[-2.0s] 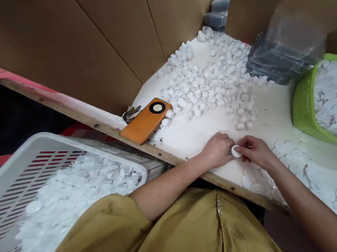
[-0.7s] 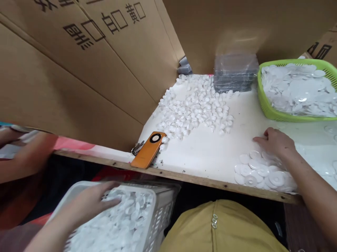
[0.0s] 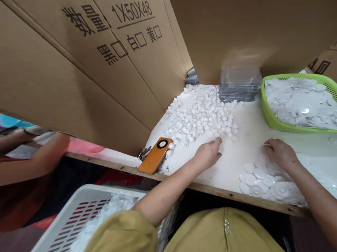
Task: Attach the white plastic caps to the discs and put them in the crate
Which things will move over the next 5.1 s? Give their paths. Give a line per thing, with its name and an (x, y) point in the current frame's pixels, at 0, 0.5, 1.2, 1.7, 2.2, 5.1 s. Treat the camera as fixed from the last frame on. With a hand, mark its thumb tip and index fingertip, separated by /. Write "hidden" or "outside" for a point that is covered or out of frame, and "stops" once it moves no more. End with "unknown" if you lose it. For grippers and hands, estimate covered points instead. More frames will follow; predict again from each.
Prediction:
white plastic disc: hidden (222, 161) (216, 161) (216, 161) (215, 166) hidden
left hand: (219, 154)/(220, 146) (215, 165)/(218, 159) (220, 165)/(215, 162) (219, 166)/(215, 160) (217, 171)/(216, 165) (175, 116)/(173, 114)
right hand: (266, 145)/(265, 147) (219, 159)/(223, 160) (212, 159)/(218, 158) (215, 160)/(220, 158) (212, 162)/(219, 163) (242, 178)/(238, 172)

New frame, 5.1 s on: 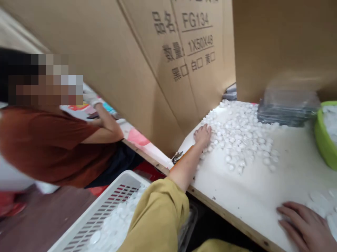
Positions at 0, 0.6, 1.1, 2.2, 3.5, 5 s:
white plastic disc: hidden hidden hidden (306, 198) (272, 194) hidden
left hand: (212, 126)/(209, 124) (253, 153)/(254, 152) (274, 202)/(273, 195) (270, 210)/(275, 204) (276, 201)/(272, 198) unknown
right hand: (284, 221)/(278, 211) (286, 215)/(282, 206) (294, 215)/(292, 206) (304, 194)/(305, 196) (268, 198)/(279, 201) outside

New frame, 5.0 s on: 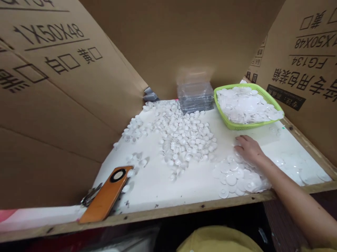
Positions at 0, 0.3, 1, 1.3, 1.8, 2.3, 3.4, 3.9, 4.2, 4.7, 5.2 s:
small white plastic cap: hidden hidden hidden (198, 177) (199, 184) hidden hidden hidden hidden hidden hidden
white plastic disc: hidden hidden hidden (242, 147) (205, 177) (196, 187) hidden hidden hidden hidden hidden
small white plastic cap: hidden hidden hidden hidden hidden hidden hidden hidden (182, 179) (193, 184) hidden
white plastic disc: hidden hidden hidden hidden hidden hidden hidden (230, 155) (215, 174) (197, 185) (191, 187)
right hand: (237, 145)/(236, 139) (237, 145)/(237, 139) (240, 145)/(239, 142) (241, 144)/(241, 142) (204, 173)/(210, 173) (192, 187)/(200, 183) (230, 161)/(228, 155) (231, 157)/(231, 157) (214, 170)/(217, 172) (194, 183)/(199, 182) (188, 185)/(195, 183)

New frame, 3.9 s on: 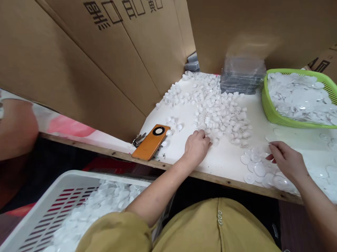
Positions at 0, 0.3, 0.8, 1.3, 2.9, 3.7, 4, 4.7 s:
small white plastic cap: hidden (211, 150) (221, 158) hidden hidden hidden hidden hidden
white plastic disc: (267, 144) (248, 157) (228, 160) (220, 160) hidden hidden hidden hidden
white plastic disc: hidden hidden hidden hidden hidden (252, 154) (255, 155) (228, 152)
left hand: (210, 144)/(207, 144) (208, 154)/(210, 152) (219, 162)/(221, 157) (223, 166)/(223, 148) unknown
right hand: (269, 147)/(267, 147) (250, 153)/(249, 155) (227, 157)/(229, 158) (218, 157)/(224, 158) (244, 146)/(243, 144) (252, 158)/(250, 152) (255, 157)/(256, 154) (226, 154)/(229, 151)

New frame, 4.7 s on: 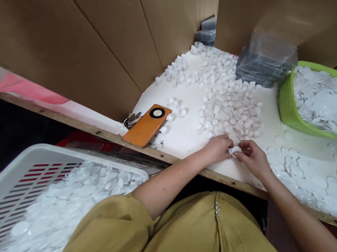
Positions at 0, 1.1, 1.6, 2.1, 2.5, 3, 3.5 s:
right hand: (235, 152)/(237, 150) (230, 149)/(237, 147) (270, 143)/(268, 140) (292, 153)/(289, 146) (317, 168)/(321, 165) (327, 146)/(328, 143) (302, 155)/(297, 152)

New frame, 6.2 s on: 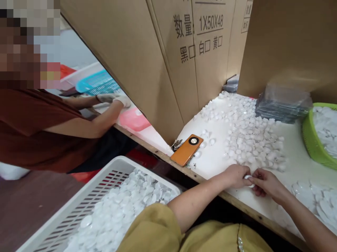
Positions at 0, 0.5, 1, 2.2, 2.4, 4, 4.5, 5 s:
white plastic disc: (249, 180) (135, 183) hidden hidden hidden hidden hidden hidden
small white plastic cap: hidden hidden hidden hidden hidden hidden (245, 163) (247, 178)
left hand: (251, 187)/(250, 180) (142, 188)/(145, 179) (200, 144)/(201, 142) (246, 187)/(243, 182) (244, 188)/(243, 183) unknown

